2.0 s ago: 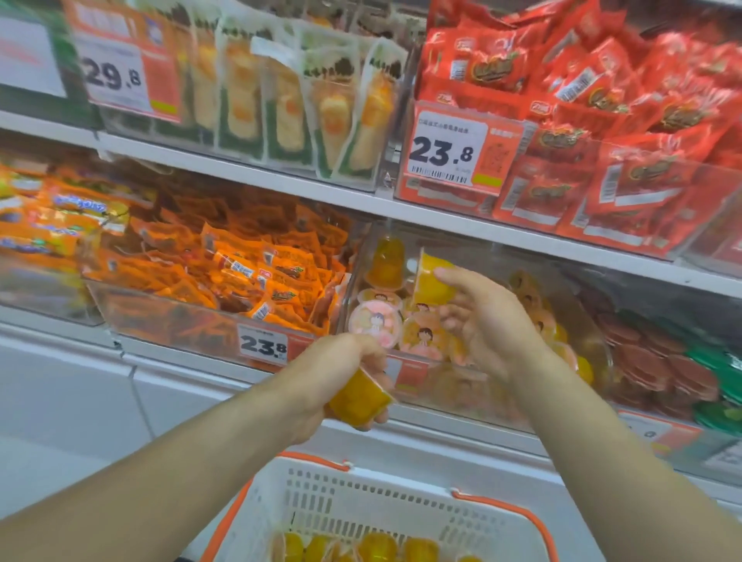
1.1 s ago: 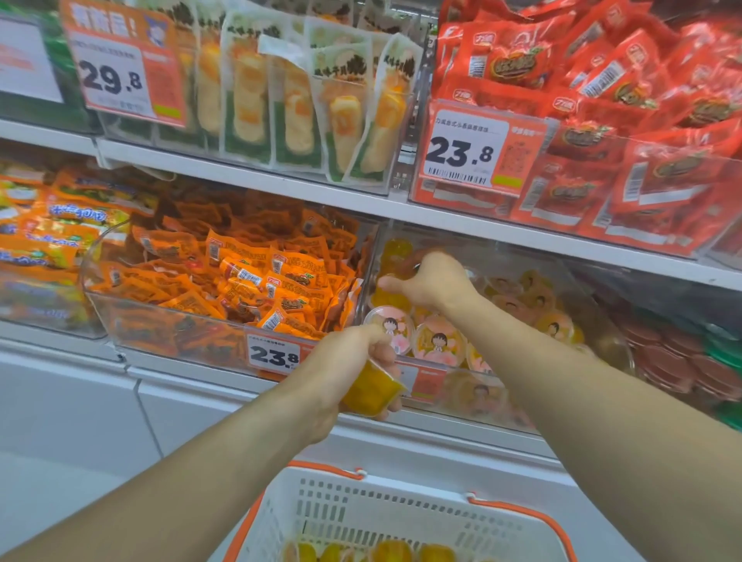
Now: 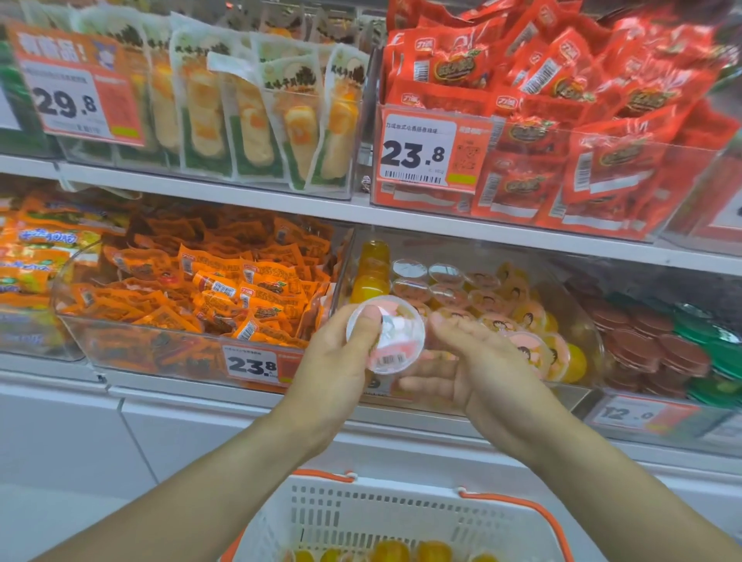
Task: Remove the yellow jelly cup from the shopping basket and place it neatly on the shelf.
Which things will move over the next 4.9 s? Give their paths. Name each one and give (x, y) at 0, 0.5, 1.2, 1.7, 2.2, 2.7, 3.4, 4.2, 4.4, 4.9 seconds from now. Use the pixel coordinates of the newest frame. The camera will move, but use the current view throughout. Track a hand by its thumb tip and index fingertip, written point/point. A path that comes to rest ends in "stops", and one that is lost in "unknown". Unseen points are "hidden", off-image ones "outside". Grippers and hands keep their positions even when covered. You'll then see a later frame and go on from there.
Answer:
yellow jelly cup: (386, 335) (406, 312) (411, 265) (411, 265) stops
yellow jelly cup: hidden hidden hidden hidden hidden outside outside outside (449, 502) (455, 459)
yellow jelly cup: hidden hidden hidden hidden hidden outside outside outside outside (434, 556)
left hand: (377, 302)/(396, 308) (362, 277)/(381, 280) (385, 349)/(368, 324) (383, 341)/(374, 323) (367, 342)/(381, 323) outside outside outside (434, 528)/outside (445, 479)/(444, 505)
right hand: (422, 319)/(401, 333) (427, 281)/(380, 300) (405, 271)/(421, 273) (430, 260)/(430, 253) (439, 289)/(437, 286) (390, 561)/(387, 559) outside outside (463, 493)/(416, 516) (481, 461)/(445, 428)

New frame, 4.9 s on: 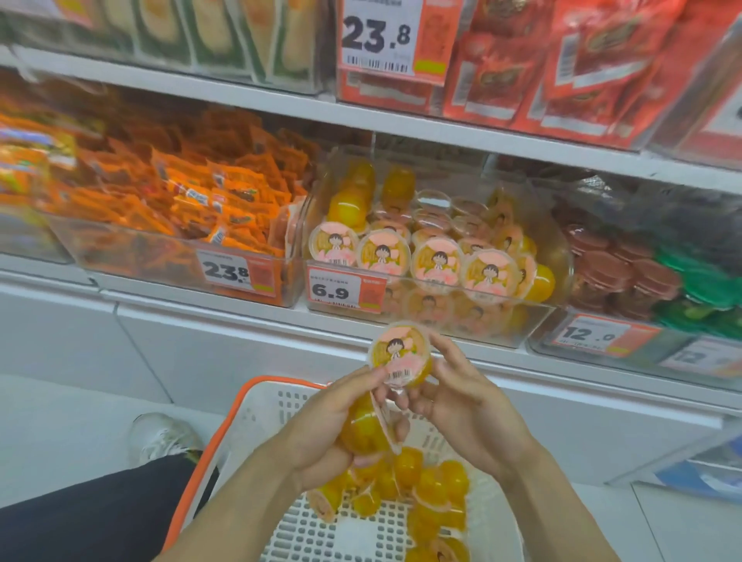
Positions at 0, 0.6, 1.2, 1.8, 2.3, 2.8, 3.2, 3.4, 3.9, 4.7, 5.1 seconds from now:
yellow jelly cup: (402, 355) (417, 203) (394, 194) stops
yellow jelly cup: (366, 424) (344, 295) (332, 237) (367, 283) (404, 237) (421, 195) (383, 221) (385, 222) (389, 221) stops
left hand: (393, 372)/(392, 395) (383, 256)/(383, 292) (330, 183)/(380, 218) (379, 218)/(402, 249) (394, 209)/(412, 206) (377, 266)/(374, 217) (384, 275)/(382, 225) (386, 276)/(388, 231) (381, 266)/(378, 235) (323, 488)/(317, 487) outside/(286, 549)
right hand: (428, 358)/(404, 334) (411, 197)/(432, 178) (382, 197)/(395, 184) (373, 271)/(374, 252) (427, 222)/(398, 224) (422, 168)/(423, 202) (365, 205)/(398, 207) (370, 197)/(405, 217) (387, 176)/(412, 199) (365, 555)/(374, 542) outside

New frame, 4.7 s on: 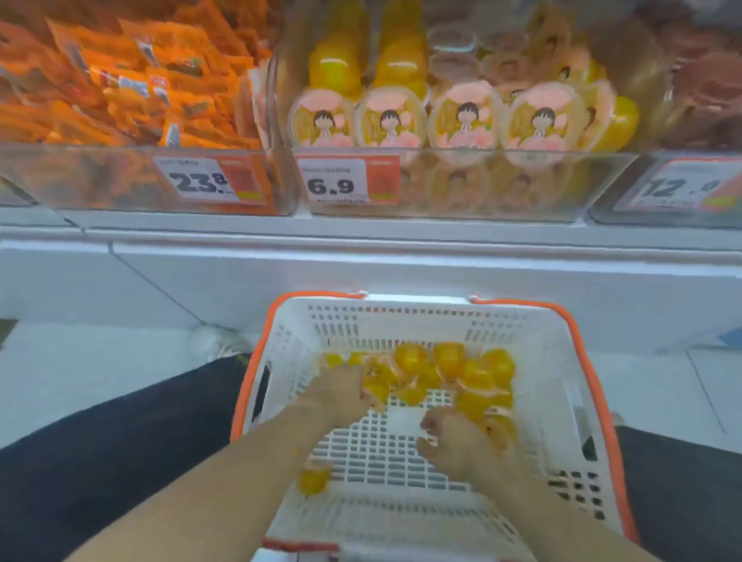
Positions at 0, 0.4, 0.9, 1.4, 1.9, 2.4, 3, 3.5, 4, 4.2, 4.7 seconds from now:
yellow jelly cup: hidden (465, 436) (455, 448) (392, 379) (428, 198) (500, 91) (474, 15) (454, 5) outside stops
yellow jelly cup: (313, 477) (345, 465) (384, 450) (329, 415) (353, 251) (366, 140) (304, 160) (311, 127) outside outside outside
left hand: (364, 389)/(359, 388) (329, 473)/(341, 435) (380, 431)/(389, 432) (396, 384)/(371, 390) (428, 200)/(421, 234) (433, 93)/(452, 137) (396, 110)/(408, 152) (392, 111)/(408, 134) outside/(385, 53) outside/(435, 45) (407, 17)/(443, 53)
right hand: (414, 438)/(421, 425) (429, 464)/(433, 464) (450, 448)/(464, 432) (413, 375)/(416, 387) (461, 214)/(405, 229) (545, 104)/(485, 87) (465, 28)/outside outside/(450, 6) (418, 121)/(386, 183) (444, 122)/(410, 134) (483, 80)/(436, 89)

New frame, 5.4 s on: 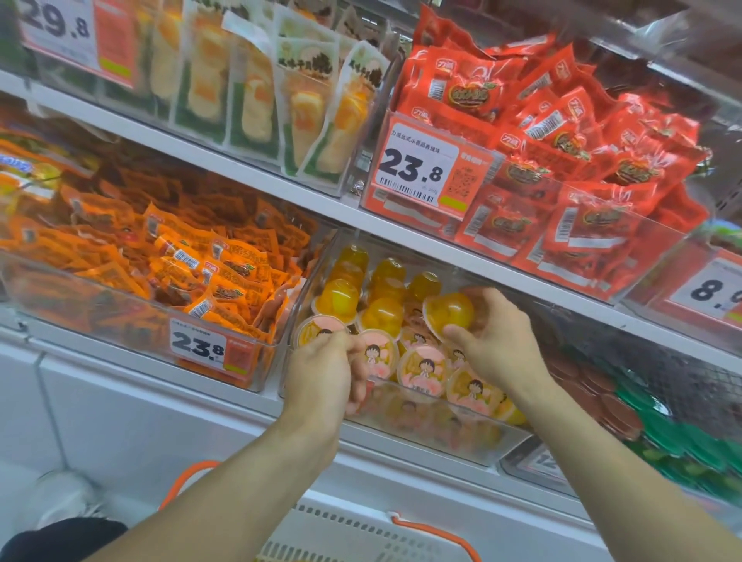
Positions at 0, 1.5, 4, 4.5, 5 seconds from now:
yellow jelly cup: (450, 314) hidden (423, 304) stops
yellow jelly cup: hidden outside (454, 319) (424, 329) (429, 331)
yellow jelly cup: hidden outside hidden hidden (412, 417)
left hand: (351, 345)/(367, 346) outside unknown
right hand: (443, 327)/(460, 294) outside (446, 305)/(453, 292) (421, 310)/(432, 308) (441, 291)/(451, 307)

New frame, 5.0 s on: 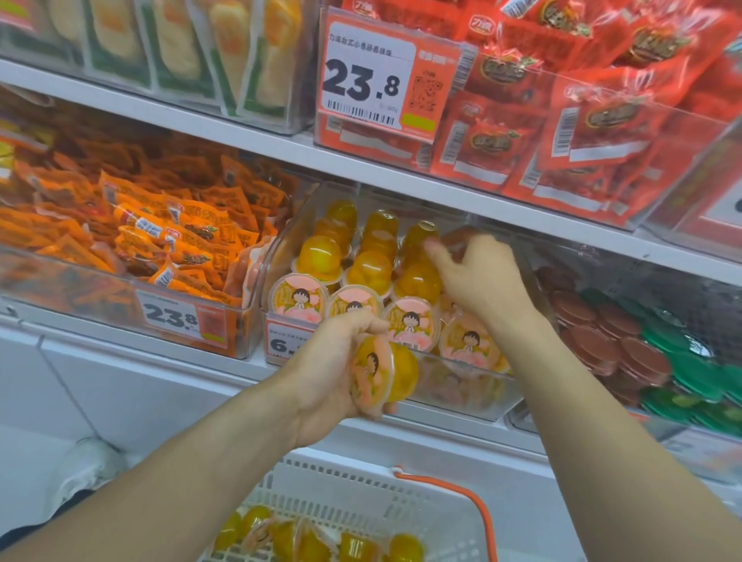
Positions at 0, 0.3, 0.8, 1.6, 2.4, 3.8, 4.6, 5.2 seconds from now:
yellow jelly cup: (384, 374) (383, 326) (394, 281) (465, 244) stops
yellow jelly cup: hidden hidden hidden hidden hidden outside (405, 472) (463, 303)
yellow jelly cup: hidden hidden hidden hidden hidden outside (325, 517) (343, 375)
left hand: (395, 326)/(406, 352) (394, 296)/(403, 302) (376, 273)/(408, 281) (390, 329)/(400, 340) (401, 450)/(397, 471) outside (397, 482)/(372, 492) (368, 318)/(373, 336)
right hand: (427, 236)/(443, 255) (391, 273)/(390, 318) (405, 297)/(381, 269) (460, 247)/(461, 253) (479, 317)/(464, 318) outside (419, 445)/(387, 484) (483, 287)/(463, 294)

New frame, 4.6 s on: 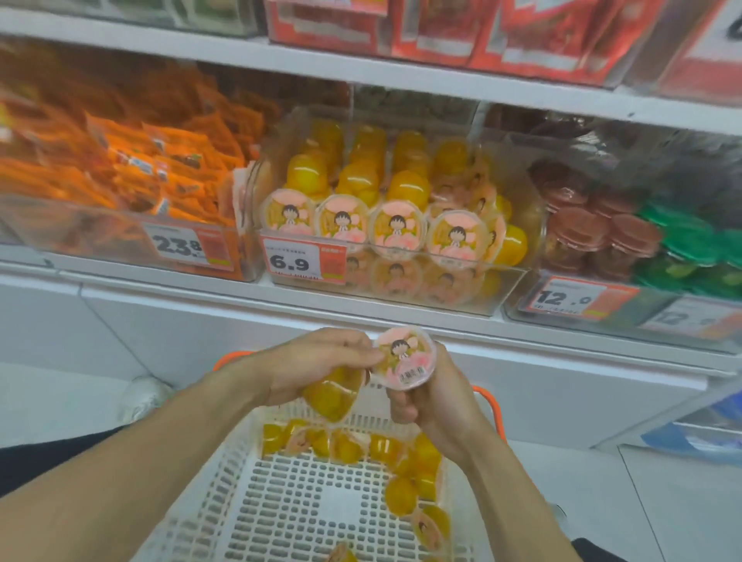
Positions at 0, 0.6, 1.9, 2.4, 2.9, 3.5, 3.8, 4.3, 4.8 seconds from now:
yellow jelly cup: (402, 358) (442, 195) (443, 165) (443, 165) (443, 165) (443, 165) (443, 165) hidden hidden
yellow jelly cup: (332, 392) (330, 270) (357, 253) (408, 213) (410, 218) (470, 174) (458, 196) (450, 198) hidden
left hand: (392, 361)/(370, 371) (348, 217)/(352, 230) (356, 201)/(359, 210) (397, 193)/(378, 199) (384, 196)/(400, 187) (411, 247)/(416, 202) (402, 212)/(415, 203) (433, 162)/(422, 155) (433, 190)/(426, 154)
right hand: (415, 337)/(387, 369) (457, 172)/(442, 187) (416, 180)/(415, 196) (414, 200)/(398, 208) (435, 207)/(407, 191) (472, 187)/(478, 143) (460, 208)/(452, 174) (459, 167)/(454, 181) (443, 173)/(436, 173)

